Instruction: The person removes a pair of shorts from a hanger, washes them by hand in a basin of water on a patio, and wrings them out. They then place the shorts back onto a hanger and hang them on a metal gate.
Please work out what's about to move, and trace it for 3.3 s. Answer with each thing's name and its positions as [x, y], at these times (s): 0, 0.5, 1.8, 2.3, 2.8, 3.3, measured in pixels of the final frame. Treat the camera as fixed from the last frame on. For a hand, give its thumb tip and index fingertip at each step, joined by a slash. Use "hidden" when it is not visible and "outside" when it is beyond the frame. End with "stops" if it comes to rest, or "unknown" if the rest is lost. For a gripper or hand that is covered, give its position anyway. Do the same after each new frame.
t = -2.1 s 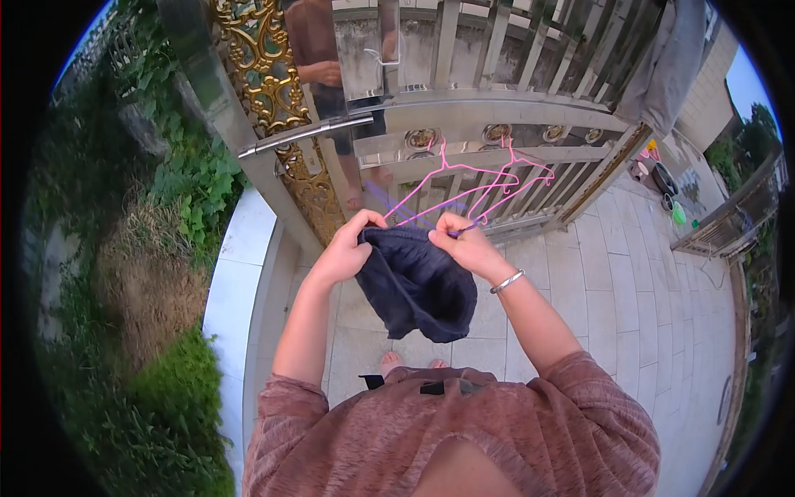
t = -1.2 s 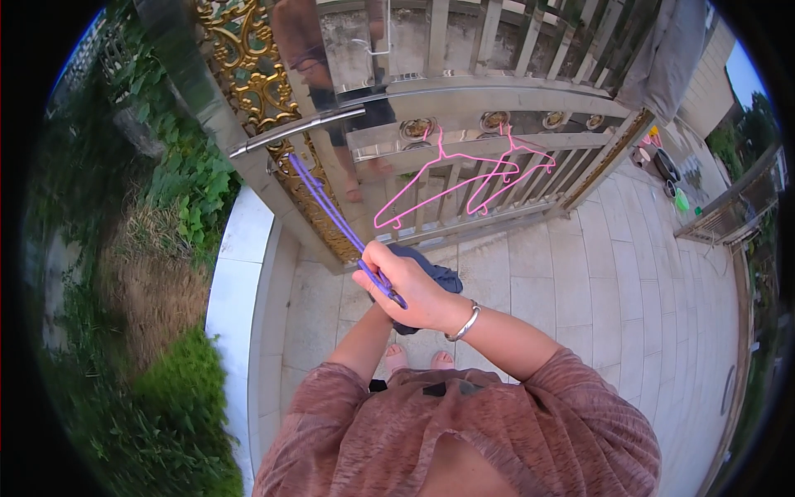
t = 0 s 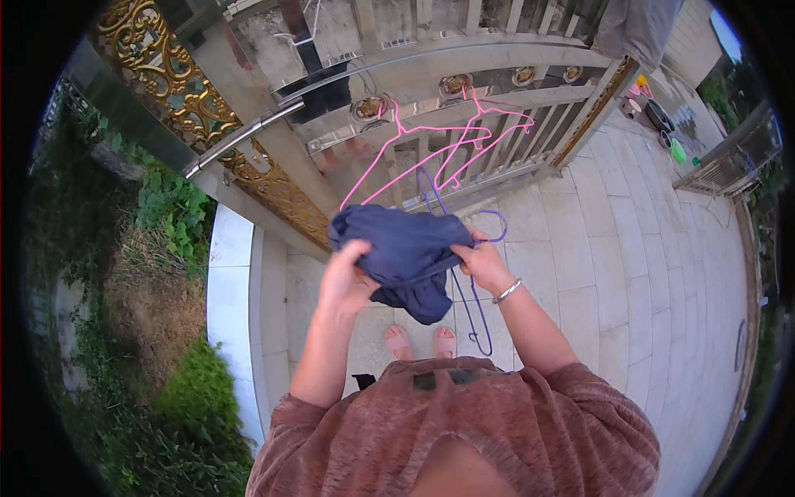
navy blue shorts: [404, 255] [393, 233] [375, 236] [358, 253] [373, 261] [376, 261]
purple clothes hanger: [462, 255] [453, 250] [473, 218] [435, 244] [445, 230] [436, 203]
left hand: [365, 241]/[377, 232] [315, 204]/[332, 194] [310, 230]/[305, 240] [319, 217]/[321, 212] [311, 259]/[300, 252] [339, 257]/[336, 255]
right hand: [450, 247]/[447, 235] [450, 218]/[442, 221] [440, 217]/[444, 229] [411, 245]/[410, 240] [422, 217]/[417, 210] [438, 215]/[433, 201]

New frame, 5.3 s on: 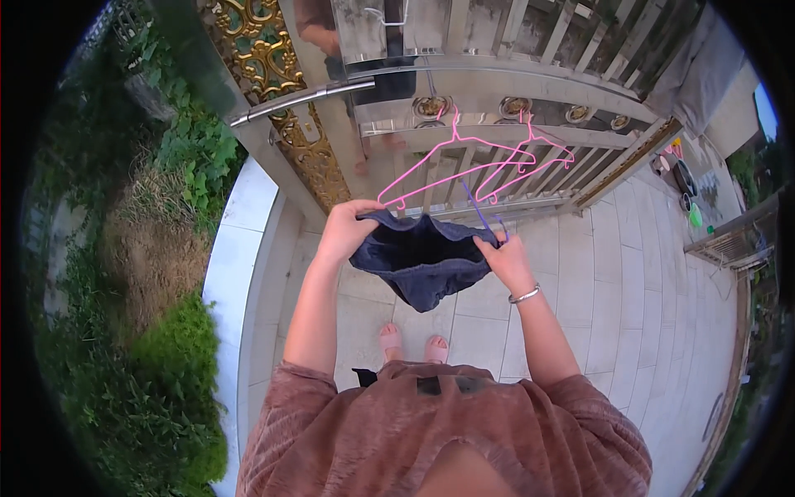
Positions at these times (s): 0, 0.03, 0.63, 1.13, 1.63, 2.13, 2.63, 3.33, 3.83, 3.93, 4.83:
navy blue shorts: [421, 257] [422, 260] [363, 244] [438, 234] [426, 206] [430, 220] [418, 260] [438, 257] [431, 246] [436, 247] [457, 222]
purple clothes hanger: [492, 230] [491, 231] [459, 281] [466, 266] [475, 242] [460, 219] [434, 239] [475, 223] [471, 205] [471, 212] [500, 189]
left hand: [370, 217]/[374, 203] [377, 225]/[383, 212] [397, 218]/[391, 210] [440, 265]/[429, 249] [429, 288]/[417, 282] [455, 331]/[443, 331] [434, 327]/[426, 327] [361, 227]/[346, 222] [290, 166]/[291, 172] [294, 162]/[297, 168] [329, 156]/[339, 155]
right hand: [476, 238]/[490, 246] [475, 241]/[490, 248] [466, 281]/[462, 277] [470, 230]/[465, 229] [484, 203]/[482, 204] [454, 169]/[449, 162] [431, 229]/[421, 220] [469, 198]/[463, 188] [495, 193]/[513, 213] [500, 209]/[513, 226] [538, 191]/[537, 202]

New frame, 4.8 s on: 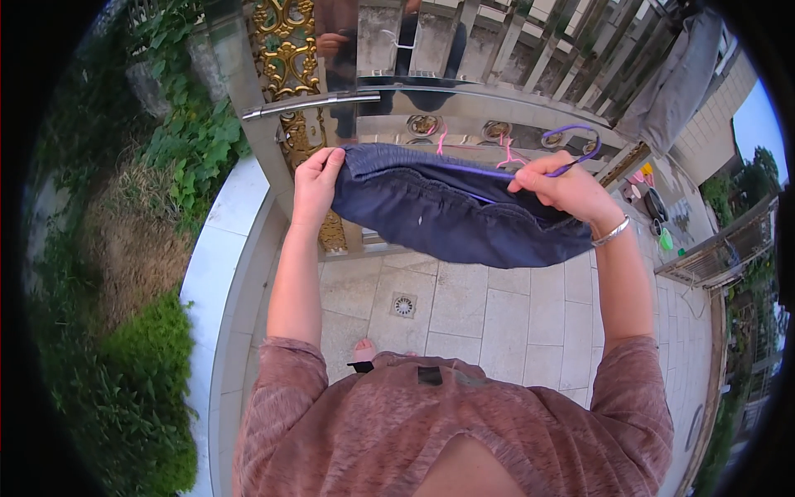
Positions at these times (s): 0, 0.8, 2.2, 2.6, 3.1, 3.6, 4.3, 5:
navy blue shorts: [453, 211] [445, 201] [473, 191] [458, 215] [470, 246] [481, 235] [444, 169] outside
purple clothes hanger: [491, 183] [479, 160] [550, 162] [520, 188] [516, 200] [495, 189] [445, 62] hidden
left hand: [344, 151]/[351, 153] [464, 269]/[448, 258] [344, 205]/[370, 206] [369, 219]/[383, 216] [281, 229]/[280, 232] [417, 187]/[410, 164] [336, 64]/[320, 48] unknown
right hand: [522, 182]/[520, 194] [503, 142]/[489, 148] [583, 141]/[570, 159] [540, 165]/[532, 185] [535, 177]/[529, 195] [548, 176]/[522, 152] [538, 163]/[570, 103] unknown

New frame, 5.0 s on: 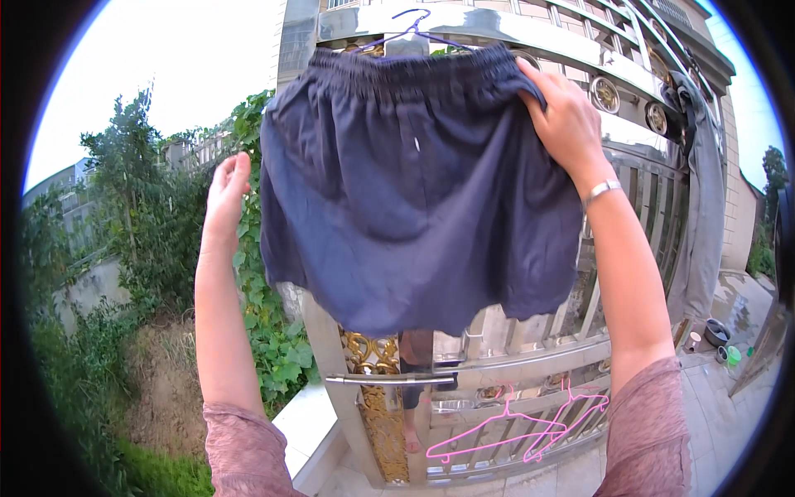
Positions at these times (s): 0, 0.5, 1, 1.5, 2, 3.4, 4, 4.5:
navy blue shorts: [420, 193] [376, 129] [362, 150] [370, 140] [374, 131] [412, 371] [413, 347] [375, 150]
purple clothes hanger: [414, 43] outside [366, 15] hidden hidden [377, 322] [398, 247] [381, 15]
left hand: [243, 152]/[240, 156] [255, 137]/[252, 139] [244, 168]/[245, 162] [230, 150]/[222, 143] [231, 155]/[233, 148] [332, 207]/[360, 240] [291, 220]/[320, 233] [246, 132]/[235, 135]
right hand: [523, 92]/[522, 65] [453, 18]/[462, 20] [460, 43]/[459, 28] [447, 29]/[454, 14] [481, 22]/[498, 24] [492, 306]/[478, 282] [514, 259]/[507, 227] [468, 37]/[477, 25]

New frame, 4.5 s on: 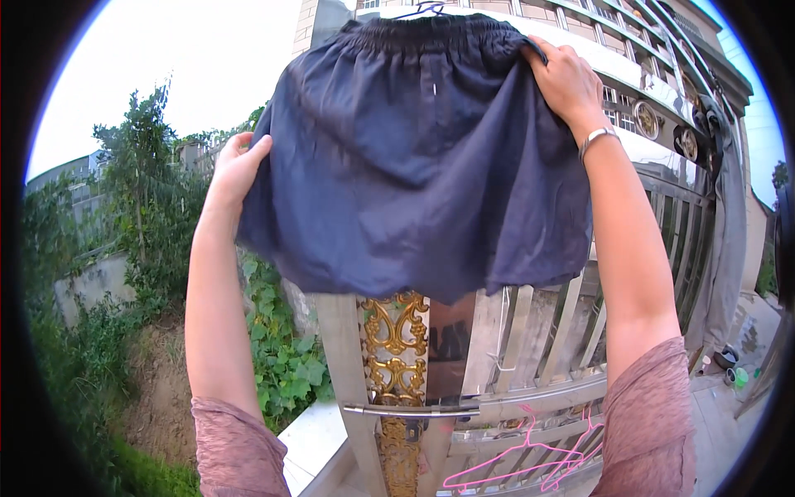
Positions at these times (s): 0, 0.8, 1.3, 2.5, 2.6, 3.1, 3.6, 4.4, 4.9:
navy blue shorts: [420, 168] [382, 179] [391, 215] hidden hidden hidden hidden hidden hidden
left hand: [270, 135]/[257, 139] [219, 198]/[226, 184] [214, 190]/[229, 192] outside outside [695, 448]/[690, 445] [724, 414]/[720, 411] [738, 354]/[735, 354] [730, 333]/[727, 333]
right hand: [525, 49]/[532, 37] [539, 64]/[564, 46] [558, 154]/[556, 165] unknown

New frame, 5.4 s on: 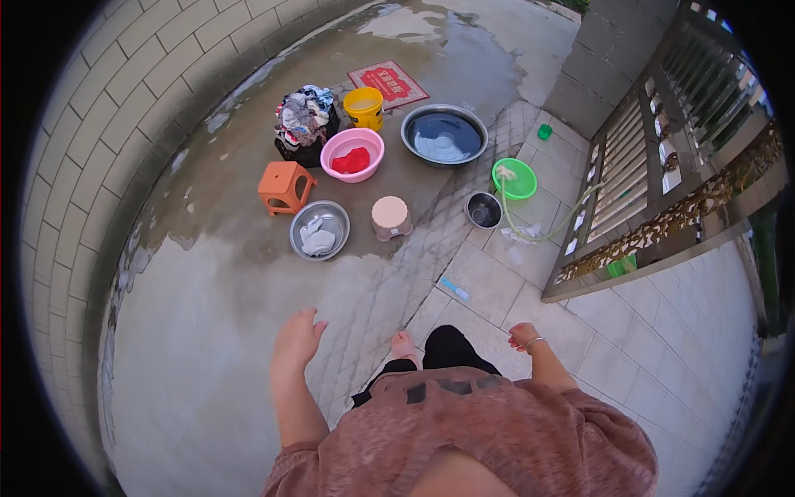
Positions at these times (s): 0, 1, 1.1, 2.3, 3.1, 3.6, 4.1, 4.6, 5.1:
dark wet garment: [447, 129] [447, 129] [447, 129] [447, 129] [447, 129] [449, 132] [452, 139] [442, 139] [438, 146]
left hand: [324, 326]/[314, 315] [325, 137]/[322, 138] [323, 134]/[320, 134] [404, 105]/[401, 105] [427, 155]/[426, 157] [439, 158]/[439, 161] [435, 155]/[436, 162] [433, 152]/[439, 154] [440, 166]/[434, 168]
right hand: [509, 332]/[507, 335] [471, 190]/[470, 194] [471, 194]/[470, 198] [471, 144]/[470, 149] [461, 157]/[465, 152] [451, 162]/[456, 163] [454, 162]/[462, 164] [439, 141]/[440, 150] [450, 154]/[458, 159]

